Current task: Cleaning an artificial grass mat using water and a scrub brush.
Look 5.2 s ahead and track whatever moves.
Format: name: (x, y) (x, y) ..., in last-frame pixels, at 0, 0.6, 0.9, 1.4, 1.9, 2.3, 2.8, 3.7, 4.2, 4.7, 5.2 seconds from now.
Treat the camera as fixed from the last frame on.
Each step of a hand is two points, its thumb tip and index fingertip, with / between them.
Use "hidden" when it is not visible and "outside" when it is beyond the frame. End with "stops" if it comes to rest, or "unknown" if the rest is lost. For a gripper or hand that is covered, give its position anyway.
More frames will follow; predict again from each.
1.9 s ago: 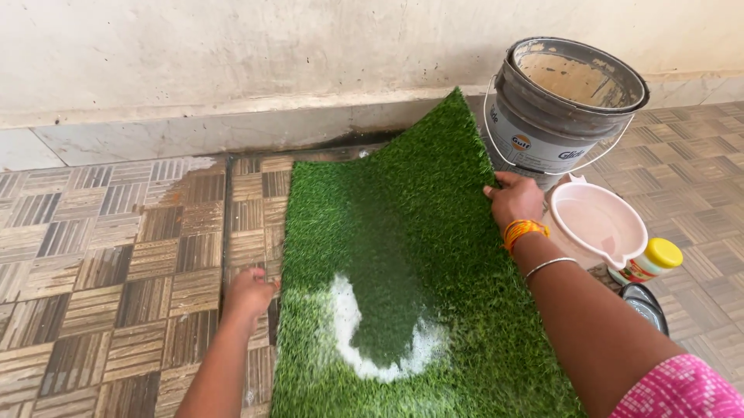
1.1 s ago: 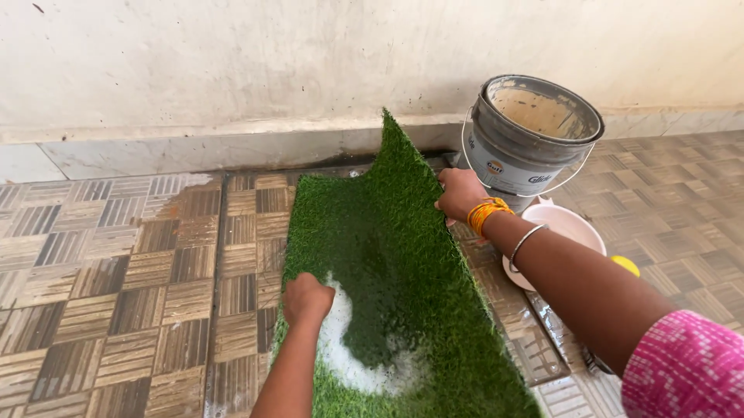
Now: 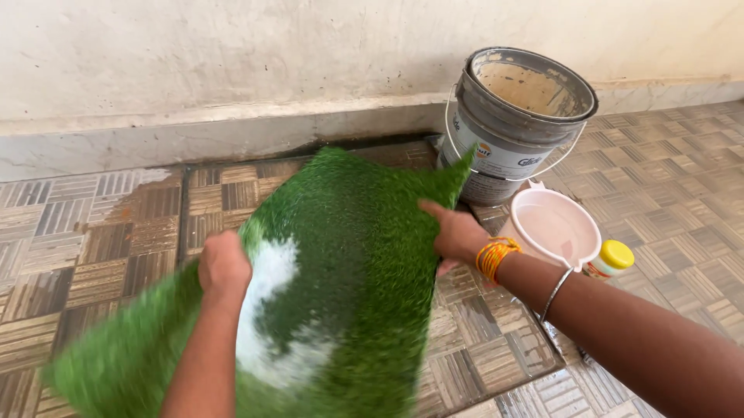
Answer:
green artificial grass mat: (314, 308) (292, 307) (296, 303) (301, 295) (302, 303) (312, 295) (311, 294) (317, 298) (301, 306) (285, 314) (278, 302)
left hand: (228, 252)/(234, 245) (219, 309)/(186, 285) (226, 323)/(151, 316) (231, 315)/(171, 288) (259, 327)/(219, 277) (264, 317)/(225, 292) (267, 318)/(227, 291) (266, 321)/(229, 297) (247, 300)/(223, 271) (289, 314)/(255, 286) (287, 332)/(209, 320)
right hand: (441, 263)/(428, 211) (457, 295)/(451, 294) (450, 289)/(452, 291) (447, 327)/(445, 328) (426, 401)/(422, 391) (412, 417)/(423, 390) (461, 294)/(499, 277) (481, 285)/(493, 280) (471, 323)/(489, 321) (453, 365)/(490, 364) (404, 271)/(419, 231)

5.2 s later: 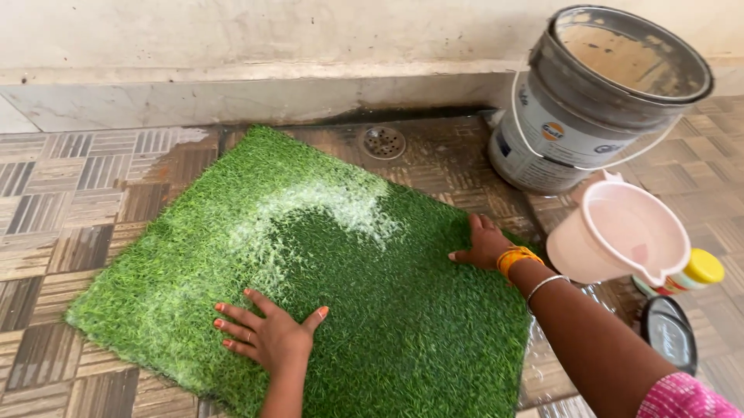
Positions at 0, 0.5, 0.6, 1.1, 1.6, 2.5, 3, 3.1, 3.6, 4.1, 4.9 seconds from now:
green artificial grass mat: (314, 279) (324, 272) (324, 272) (333, 272) (362, 289) (376, 296) (370, 303) (371, 304) (375, 299) stops
pale pink plastic mug: (620, 232) (620, 232) (620, 232) (620, 232) (620, 232) (620, 232) (620, 232) (620, 232) (620, 232) (602, 241) (519, 256)
left hand: (323, 313)/(243, 292) (326, 311)/(250, 289) (326, 311)/(250, 289) (327, 311)/(255, 284) (329, 314)/(282, 251) (338, 322)/(328, 239) (338, 319)/(330, 254) (340, 317)/(334, 256) (355, 320)/(349, 255) (353, 337)/(341, 279) (478, 259)/(468, 245)
right hand: (452, 258)/(471, 215) (453, 244)/(475, 214) (455, 247)/(477, 217) (479, 228)/(484, 216) (536, 323)/(540, 311) (520, 301)/(536, 314) (481, 298)/(465, 267) (486, 284)/(473, 251) (634, 229)/(655, 206) (656, 245)/(648, 224) (565, 245)/(549, 224)

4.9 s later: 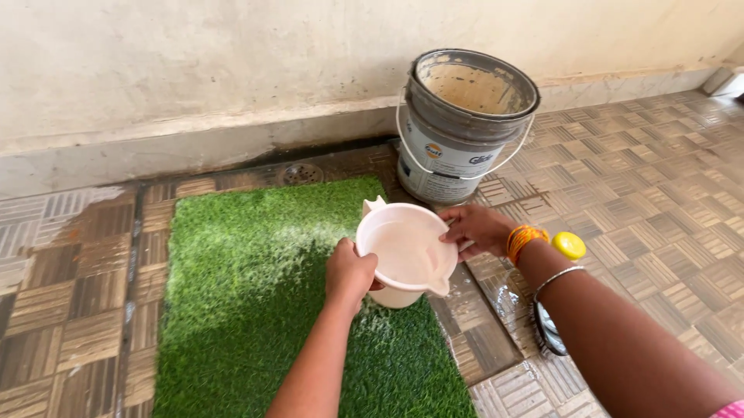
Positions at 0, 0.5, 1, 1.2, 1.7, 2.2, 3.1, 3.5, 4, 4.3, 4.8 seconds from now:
pale pink plastic mug: (405, 252) (430, 245) (368, 229) (326, 231) (292, 234) (294, 227) (291, 246) (300, 246) (278, 248) (274, 251) (280, 240)
black oval scrub brush: (550, 329) (550, 329) (455, 259) (391, 265) (352, 267) (363, 243) (374, 279) (343, 328) (317, 321) (374, 245) (350, 261)
left hand: (371, 260)/(365, 250) (406, 248)/(396, 240) (343, 218)/(327, 205) (300, 218)/(287, 198) (273, 219)/(268, 203) (293, 219)/(290, 206) (272, 242)/(257, 220) (275, 240)/(267, 232) (263, 243)/(248, 217) (261, 244)/(254, 220) (283, 239)/(280, 226)
right hand: (442, 238)/(433, 223) (510, 290)/(533, 261) (457, 285)/(451, 236) (393, 296)/(379, 248) (351, 297)/(336, 271) (357, 275)/(354, 242) (374, 315)/(364, 282) (354, 351)/(335, 323) (324, 345)/(309, 316) (365, 268)/(373, 238) (345, 285)/(346, 252)

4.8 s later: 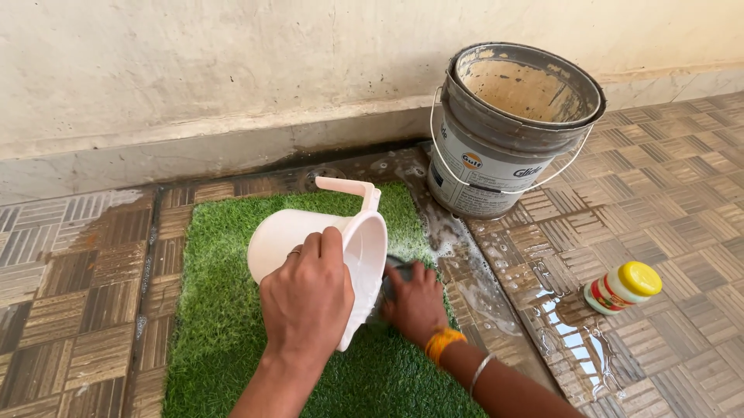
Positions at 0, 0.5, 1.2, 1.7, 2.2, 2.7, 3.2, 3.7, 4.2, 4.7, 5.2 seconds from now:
pale pink plastic mug: (325, 261) (322, 264) (318, 266) (311, 252) (307, 222) (291, 201) (232, 227) (151, 294) (142, 297) (137, 299) (154, 284)
black oval scrub brush: (398, 282) (431, 272) (401, 290) (411, 275) (380, 251) (355, 249) (391, 224) (435, 226) (425, 233) (416, 237) (374, 269)
left hand: (327, 257)/(325, 243) (279, 261)/(275, 259) (283, 265)/(275, 262) (292, 251)/(284, 241) (297, 219)/(297, 210) (298, 200)/(297, 194) (193, 244)/(183, 244) (113, 322)/(107, 319) (110, 330)/(100, 324) (106, 325)/(95, 341) (119, 311)/(115, 322)
right hand: (387, 301)/(387, 264) (413, 299)/(419, 265) (387, 309)/(386, 280) (402, 303)/(407, 260) (368, 278)/(375, 241) (335, 275)/(347, 244) (377, 246)/(388, 212) (411, 246)/(428, 217) (403, 253)/(415, 221) (394, 260)/(401, 228) (371, 324)/(364, 250)

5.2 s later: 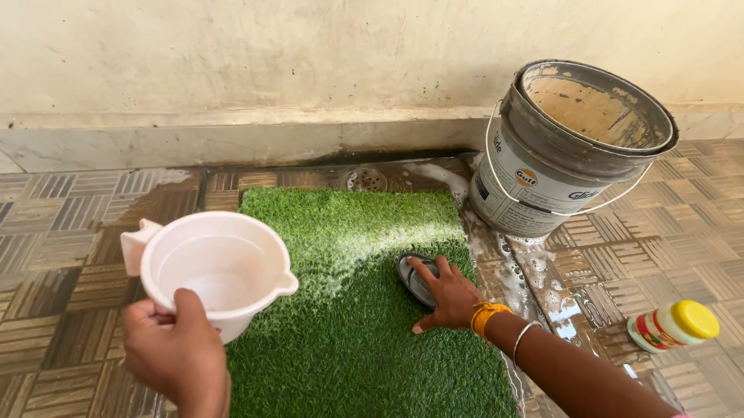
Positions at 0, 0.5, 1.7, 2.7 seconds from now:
green artificial grass mat: (360, 316) (360, 316) (343, 350) (339, 342)
pale pink plastic mug: (216, 273) (229, 280) (229, 275) (317, 251)
black oval scrub brush: (420, 279) (411, 282) (420, 320) (369, 314)
left hand: (183, 296)/(178, 307) (193, 301)/(188, 317) (193, 293)/(183, 313) (312, 273)/(306, 278)
right hand: (413, 335)/(409, 258) (420, 331)/(397, 272) (295, 417)/(320, 339) (382, 333)/(361, 290)

